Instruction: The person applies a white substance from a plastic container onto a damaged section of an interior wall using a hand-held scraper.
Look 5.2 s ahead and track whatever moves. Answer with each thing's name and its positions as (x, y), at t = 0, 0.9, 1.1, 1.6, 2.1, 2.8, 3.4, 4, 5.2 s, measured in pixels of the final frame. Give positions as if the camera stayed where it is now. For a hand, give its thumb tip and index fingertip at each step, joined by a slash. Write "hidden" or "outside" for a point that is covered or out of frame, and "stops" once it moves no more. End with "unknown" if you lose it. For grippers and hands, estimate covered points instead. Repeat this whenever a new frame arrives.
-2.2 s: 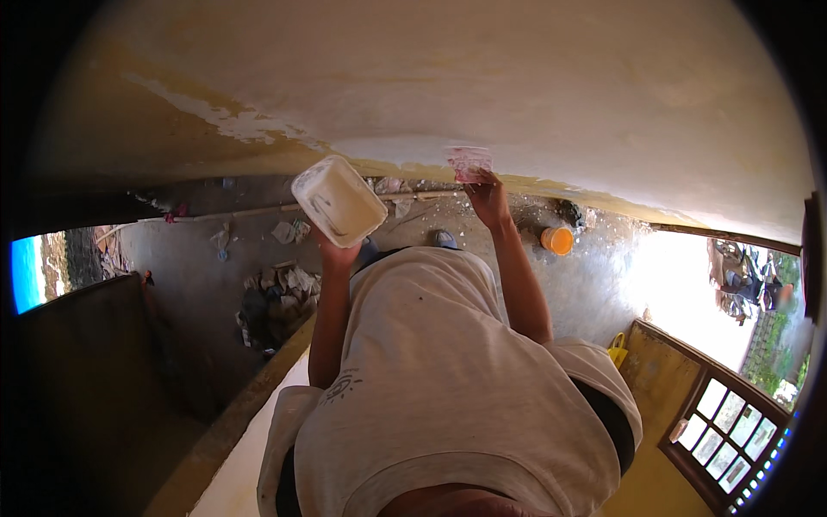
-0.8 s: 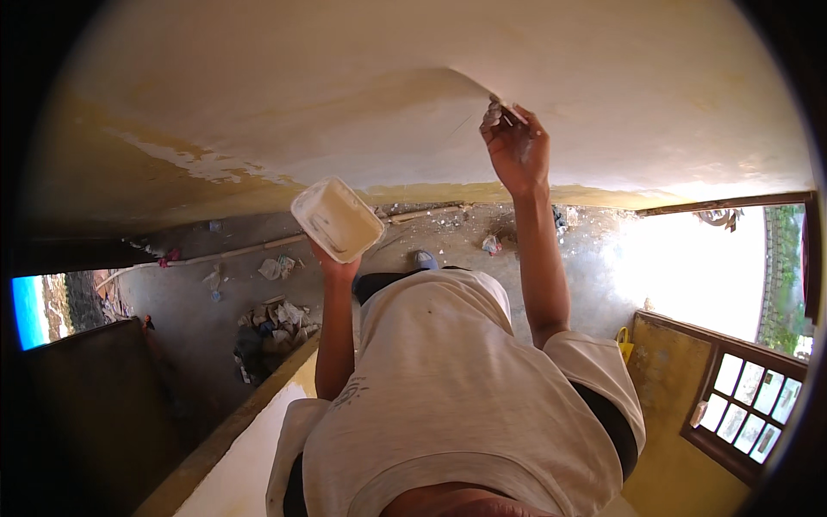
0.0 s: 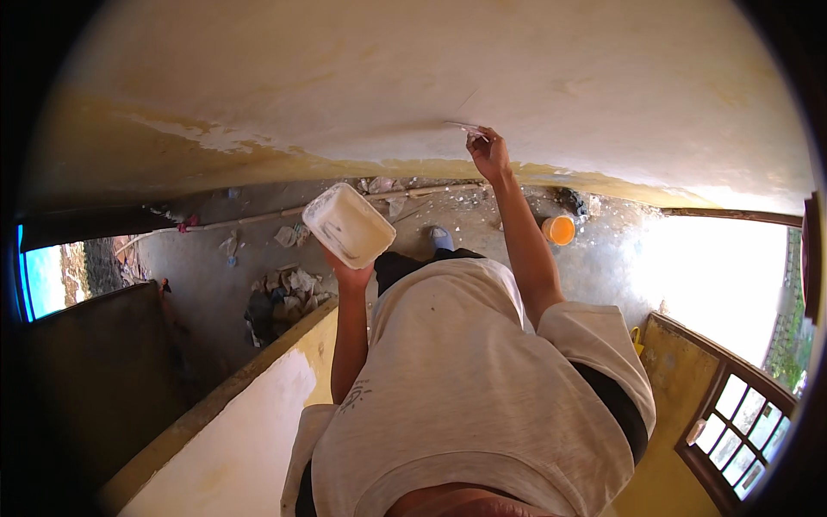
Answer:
white rectangular plastic container: (349, 225) (344, 223) (356, 215) (357, 224) (354, 224) (359, 223) (358, 217) (331, 220) (327, 218)
flat red plastic scraper: (467, 128) (451, 133) (503, 111) (479, 172) (489, 171) (488, 143) (456, 137) (478, 124) (456, 93)
left hand: (321, 240)/(338, 215) (318, 236)/(335, 210) (327, 222)/(345, 200) (328, 233)/(347, 212) (327, 236)/(345, 215) (330, 231)/(348, 208) (327, 227)/(344, 203) (302, 221)/(322, 202) (299, 218)/(319, 200)
right hand: (482, 131)/(478, 127) (470, 135)/(466, 132) (526, 114)/(518, 113) (488, 170)/(481, 170) (501, 177)/(494, 175) (501, 156)/(492, 151) (470, 136)/(466, 136) (500, 138)/(490, 135) (492, 92)/(472, 88)

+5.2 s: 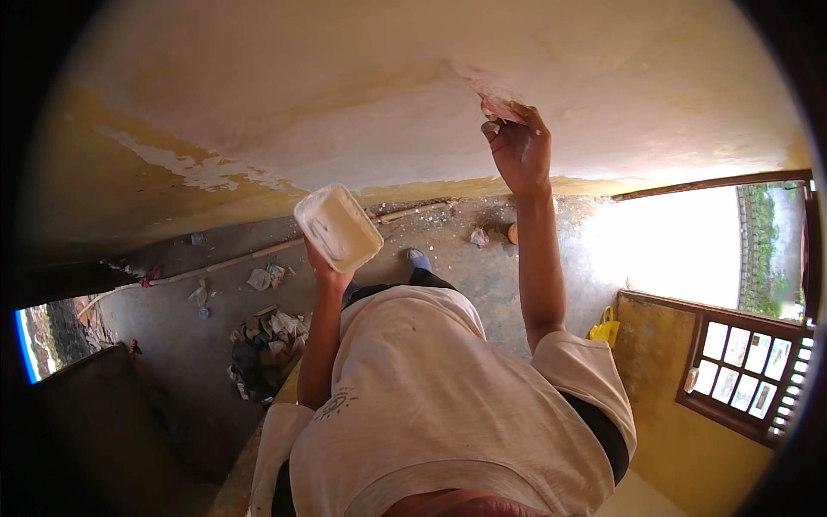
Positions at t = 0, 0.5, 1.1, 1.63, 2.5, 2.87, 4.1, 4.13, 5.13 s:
white rectangular plastic container: (339, 227) (312, 244) (315, 230) (316, 240) (369, 218) (374, 234) (375, 234) (374, 233) (340, 224)
flat red plastic scraper: (496, 103) (422, 184) (461, 101) (438, 181) (539, 92) (476, 169) (448, 172) (446, 175) (432, 146)
left hand: (310, 228)/(329, 209) (283, 252)/(300, 232) (286, 233)/(305, 211) (290, 247)/(306, 228) (343, 225)/(356, 203) (350, 248)/(359, 224) (352, 249)/(360, 226) (350, 250)/(358, 227) (312, 240)/(321, 214)
right hand: (524, 105)/(510, 100) (433, 183)/(425, 185) (489, 95)/(477, 95) (443, 186)/(433, 184) (559, 99)/(548, 94) (483, 177)/(474, 177) (459, 173)/(447, 176) (454, 175)/(442, 177) (452, 160)/(441, 156)

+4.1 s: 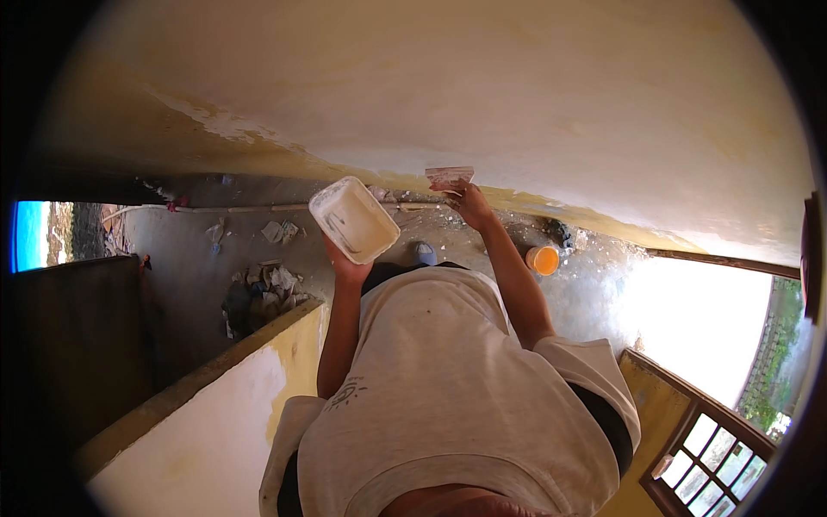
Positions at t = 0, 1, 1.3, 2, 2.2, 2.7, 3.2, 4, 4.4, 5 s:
white rectangular plastic container: (354, 220) (321, 203) (278, 214) (269, 196) (262, 199) (239, 212) (242, 202) (231, 216) (246, 205) (258, 209)
flat red plastic scraper: (450, 177) (415, 143) (379, 169) (336, 75) (343, 111) (330, 143) (264, 74) (296, 114) (243, 174) (241, 206)
left hand: (324, 230)/(342, 210) (290, 213)/(308, 190) (251, 229)/(268, 207) (243, 202)/(262, 184) (236, 205)/(255, 187) (216, 224)/(232, 204) (222, 211)/(236, 193) (210, 224)/(225, 205) (222, 200)/(246, 182) (231, 205)/(257, 185)
right hand: (459, 178)/(445, 178) (433, 162)/(423, 156) (384, 172)/(375, 173) (359, 81)/(339, 78) (355, 133)/(348, 122) (339, 143)/(332, 146) (278, 100)/(265, 95) (306, 110)/(297, 111) (254, 178)/(257, 177) (245, 196)/(251, 195)

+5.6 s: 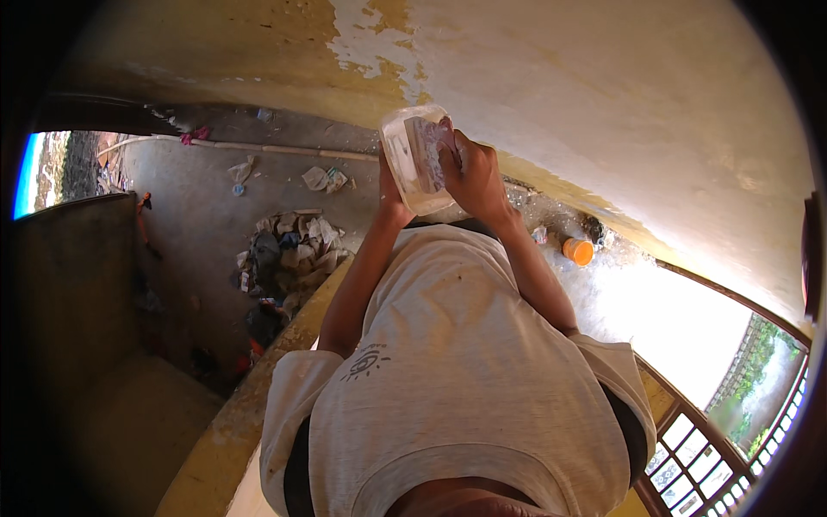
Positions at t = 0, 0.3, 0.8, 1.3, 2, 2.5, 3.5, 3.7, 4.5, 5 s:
white rectangular plastic container: (416, 159) (413, 161) (416, 157) (407, 157) (414, 152) (456, 152) (530, 178) (537, 190) (504, 207) (504, 204)
flat red plastic scraper: (434, 151) (435, 152) (417, 158) (426, 147) (442, 143) (510, 146) (590, 197) (606, 213) (599, 167) (584, 189)
left hand: (379, 144)/(420, 130) (378, 144)/(421, 129) (379, 143)/(417, 131) (367, 142)/(410, 129) (378, 138)/(416, 127) (432, 139)/(458, 132) (514, 166)/(529, 163) (522, 178)/(535, 173) (484, 209)/(497, 194) (484, 209)/(494, 191)
right hand: (444, 152)/(445, 145) (446, 150)/(447, 146) (432, 154)/(433, 146) (435, 143)/(436, 131) (458, 157)/(462, 146) (517, 168)/(518, 159) (598, 229)/(600, 210) (610, 233)/(620, 214) (607, 169)/(601, 164) (591, 195)/(586, 188)

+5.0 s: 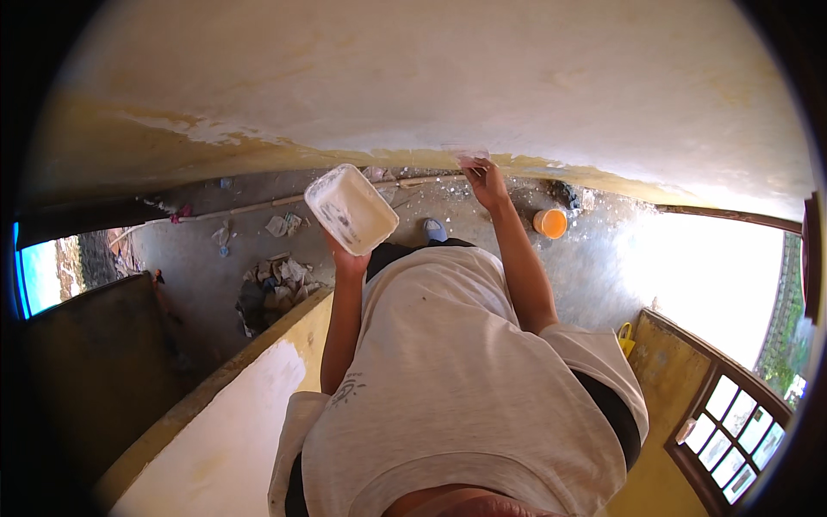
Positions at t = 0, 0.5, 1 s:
flat red plastic scraper: (468, 156) (496, 106) (484, 151)
right hand: (479, 159)/(472, 154) (521, 117)/(513, 113) (497, 148)/(492, 145)

